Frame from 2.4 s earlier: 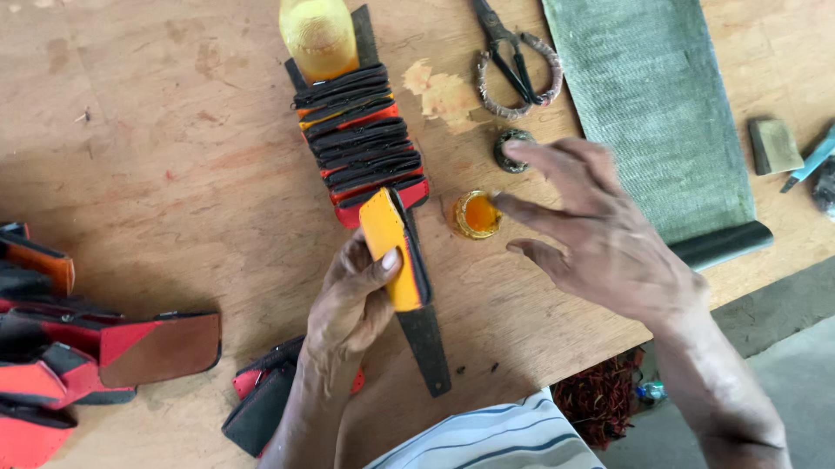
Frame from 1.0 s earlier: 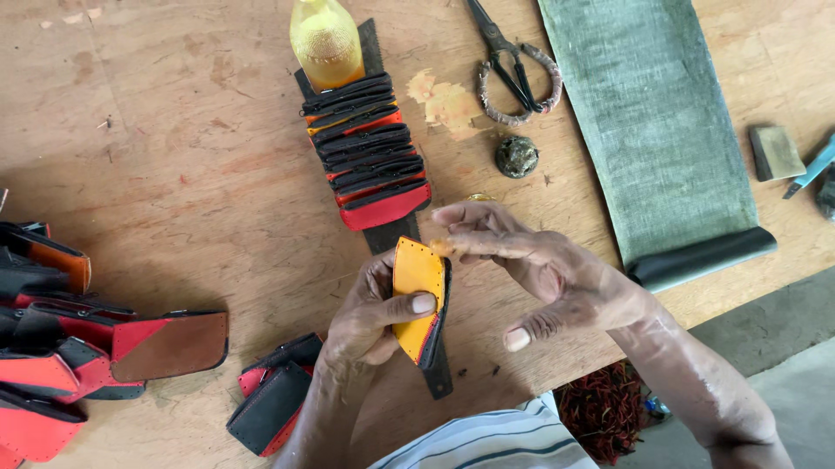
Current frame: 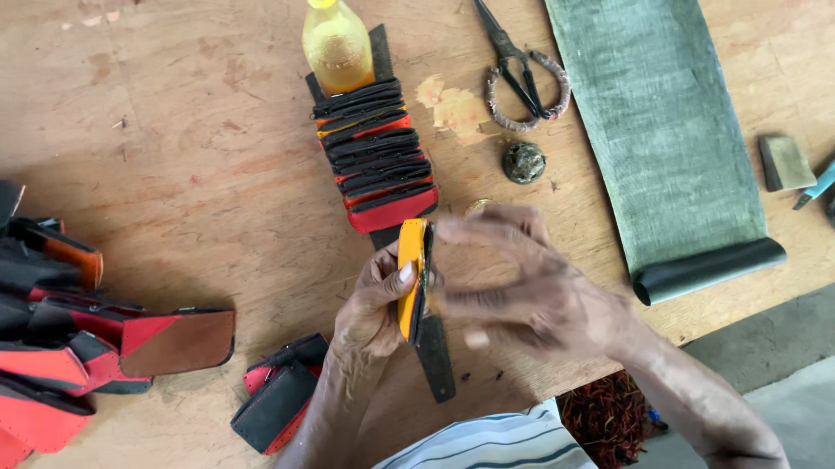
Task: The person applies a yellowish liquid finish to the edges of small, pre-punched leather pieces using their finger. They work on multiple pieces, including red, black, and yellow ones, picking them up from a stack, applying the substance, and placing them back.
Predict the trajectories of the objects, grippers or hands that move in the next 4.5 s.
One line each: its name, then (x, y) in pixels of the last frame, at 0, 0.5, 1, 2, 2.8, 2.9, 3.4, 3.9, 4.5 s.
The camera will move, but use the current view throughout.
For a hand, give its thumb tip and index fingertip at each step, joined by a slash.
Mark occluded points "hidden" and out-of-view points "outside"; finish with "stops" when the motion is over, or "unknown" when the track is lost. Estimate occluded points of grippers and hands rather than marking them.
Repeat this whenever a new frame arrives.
yellow and red leather pouch: (415, 280) (414, 281) (410, 259) (405, 257) (402, 269) (405, 266) (394, 261) (393, 257) (380, 248)
left hand: (411, 269)/(427, 245) (405, 273)/(427, 256) (411, 264)/(423, 229) (403, 259)/(416, 235) (407, 274)/(407, 246) (406, 274)/(408, 244) (401, 263)/(406, 238) (397, 256)/(407, 232) (385, 244)/(382, 219)
right hand: (470, 353)/(442, 310) (465, 292)/(455, 211) (466, 351)/(425, 293) (449, 301)/(419, 247) (499, 260)/(481, 232) (496, 260)/(483, 229) (542, 286)/(576, 211) (453, 339)/(435, 276) (483, 260)/(429, 250)

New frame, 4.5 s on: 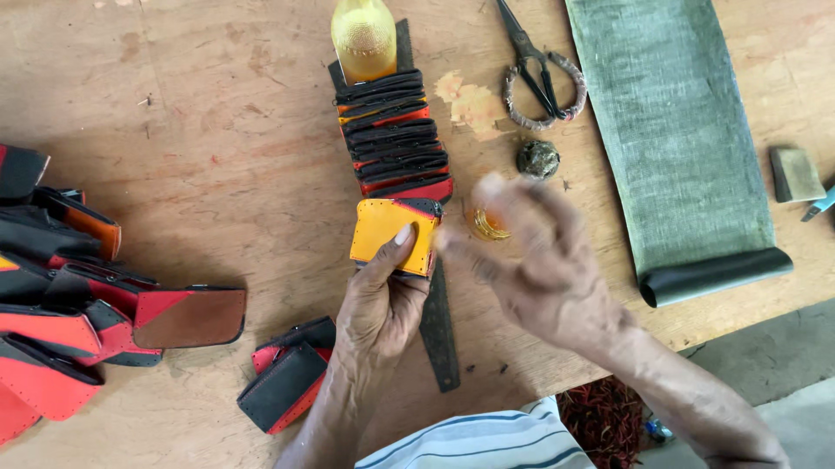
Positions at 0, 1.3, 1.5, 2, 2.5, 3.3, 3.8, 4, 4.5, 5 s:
yellow and red leather pouch: (395, 237) (395, 242) (393, 243) (394, 249) (421, 248) (429, 259) (431, 283) (430, 289) (432, 286) (422, 273)
left hand: (400, 233)/(399, 210) (401, 240)/(402, 216) (399, 247)/(401, 229) (397, 267)/(400, 234) (427, 250)/(427, 220) (436, 261)/(439, 231) (441, 288)/(458, 258) (442, 296)/(460, 266) (441, 297)/(461, 266) (432, 280)/(445, 241)
right hand: (496, 253)/(445, 239) (468, 258)/(442, 243) (486, 255)/(435, 249) (533, 241)/(534, 175) (513, 261)/(510, 195) (537, 262)/(516, 214) (525, 319)/(504, 240) (518, 330)/(484, 249) (525, 333)/(484, 244) (532, 338)/(489, 268)

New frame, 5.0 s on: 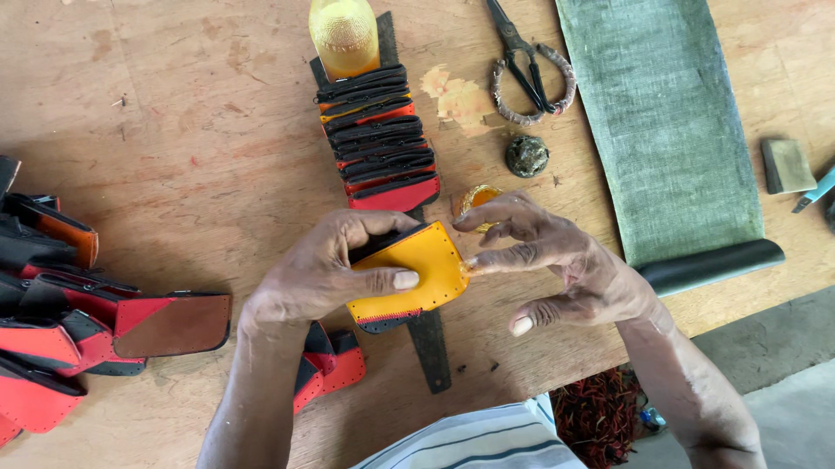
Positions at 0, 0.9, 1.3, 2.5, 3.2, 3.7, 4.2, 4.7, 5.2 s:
yellow and red leather pouch: (407, 275) (404, 262) (400, 256) (368, 213) (365, 210) (361, 198) (377, 214) (393, 225) (392, 251)
left hand: (417, 283)/(430, 241) (412, 264)/(407, 216) (406, 252)/(397, 207) (362, 209)/(349, 164) (364, 208)/(349, 164) (368, 196)/(338, 167) (358, 230)/(359, 218) (378, 230)/(368, 215) (388, 246)/(390, 222)
right hand: (518, 340)/(474, 269) (488, 331)/(465, 263) (471, 320)/(443, 242) (467, 323)/(437, 278) (458, 295)/(433, 231) (468, 297)/(458, 257) (512, 257)/(498, 208) (520, 266)/(505, 220) (535, 259)/(557, 204)

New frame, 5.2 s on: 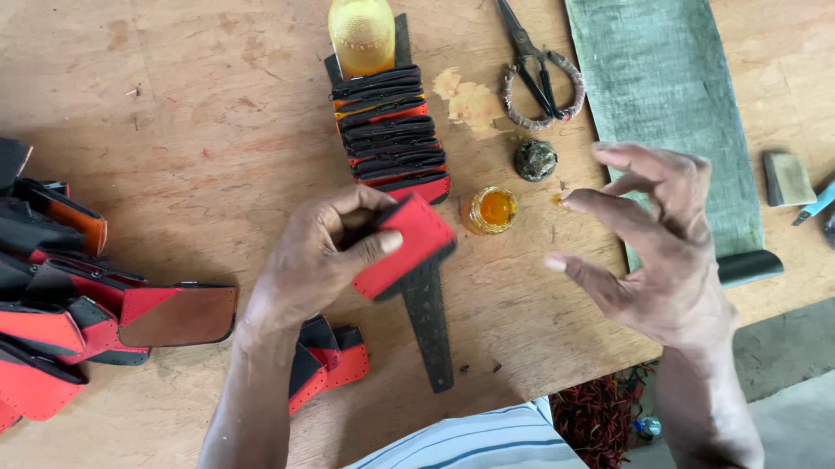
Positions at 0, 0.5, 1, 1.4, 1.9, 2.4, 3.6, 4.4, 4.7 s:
yellow and red leather pouch: (403, 246) (414, 290) (416, 290) (410, 282) (403, 265) (410, 260) (407, 238) (387, 218) (374, 206)
left hand: (399, 240)/(401, 217) (420, 280)/(434, 245) (422, 279)/(433, 245) (411, 267)/(420, 233) (396, 250)/(402, 217) (398, 246)/(396, 213) (405, 244)/(401, 184) (385, 224)/(377, 185) (372, 212)/(367, 165)
right hand: (545, 257)/(568, 203) (498, 333)/(463, 252) (517, 337)/(478, 247) (505, 338)/(465, 255) (496, 322)/(471, 249) (477, 314)/(456, 209) (468, 291)/(440, 202) (482, 280)/(451, 229) (489, 265)/(452, 239)

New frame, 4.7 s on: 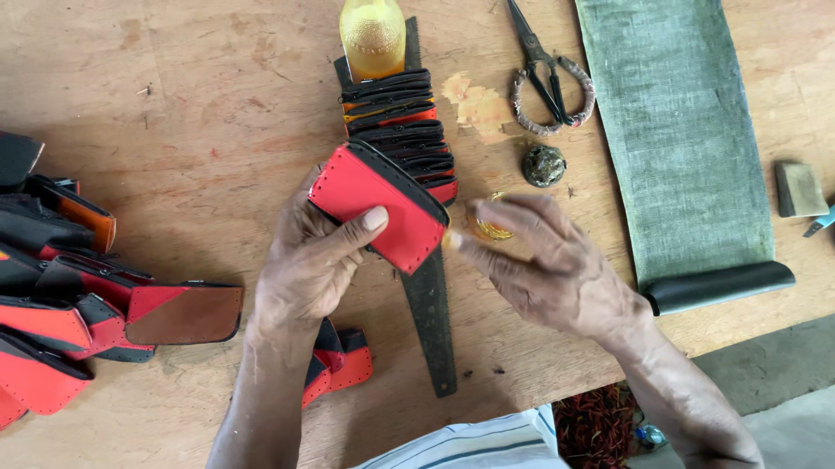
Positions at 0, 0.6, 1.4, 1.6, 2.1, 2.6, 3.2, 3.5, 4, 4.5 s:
yellow and red leather pouch: (380, 207) (377, 199) (377, 194) (376, 192) (378, 193) (372, 194) (419, 227) (413, 210) (409, 206) (414, 202)
left hand: (378, 213)/(374, 165) (374, 210)/(366, 170) (379, 205)/(364, 166) (377, 203)/(362, 161) (381, 201)/(365, 163) (380, 199)/(356, 165) (430, 222)/(429, 213) (424, 211)/(422, 200) (424, 210)/(422, 194) (434, 212)/(427, 183)
right hand: (493, 268)/(458, 241) (512, 231)/(453, 211) (498, 236)/(453, 213) (500, 249)/(440, 224) (486, 250)/(449, 220) (477, 284)/(441, 267) (539, 226)/(537, 201) (551, 215)/(557, 186) (556, 196)/(582, 141) (544, 190)/(564, 110)

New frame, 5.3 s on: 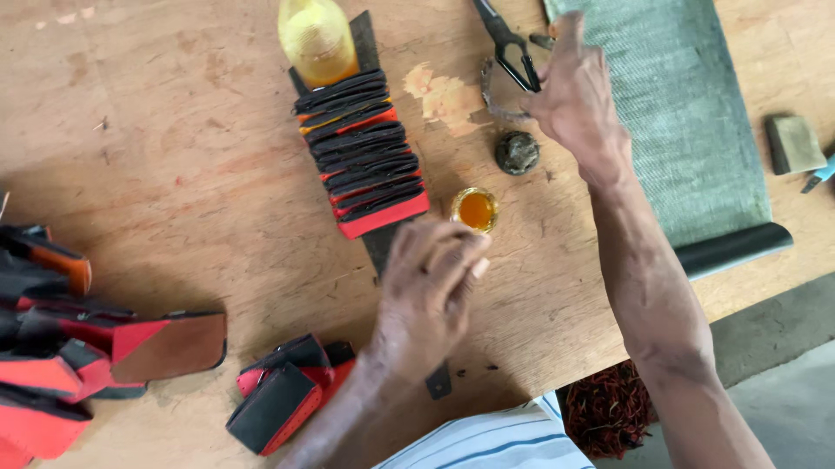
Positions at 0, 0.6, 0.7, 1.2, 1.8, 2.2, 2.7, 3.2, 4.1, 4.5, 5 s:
scissors with wrapped handles: (511, 55) (714, 125) (737, 130) (742, 156) (748, 219) (769, 218) (781, 278) stops
long green sheet with curled end: (669, 128) (669, 128) (669, 128) (690, 123) (706, 119) (747, 120) (669, 153) stops
left hand: (486, 262)/(486, 239) (633, 283)/(661, 258) (645, 280)/(676, 254) (733, 304)/(730, 266) (720, 347)/(728, 326) (732, 326)/(743, 303) (669, 305)/(701, 283) (494, 359)/(507, 286) (403, 343)/(357, 274) (407, 321)/(380, 287) (422, 345)/(403, 327)
right hand: (531, 85)/(559, 20) (692, 174)/(770, 124) (710, 182)/(795, 130) (733, 214)/(809, 164) (756, 277)/outside (783, 278)/outside (689, 269)/(731, 218) (587, 276)/(675, 188) (497, 241)/(544, 141) (498, 244)/(534, 142) (496, 234)/(526, 136)

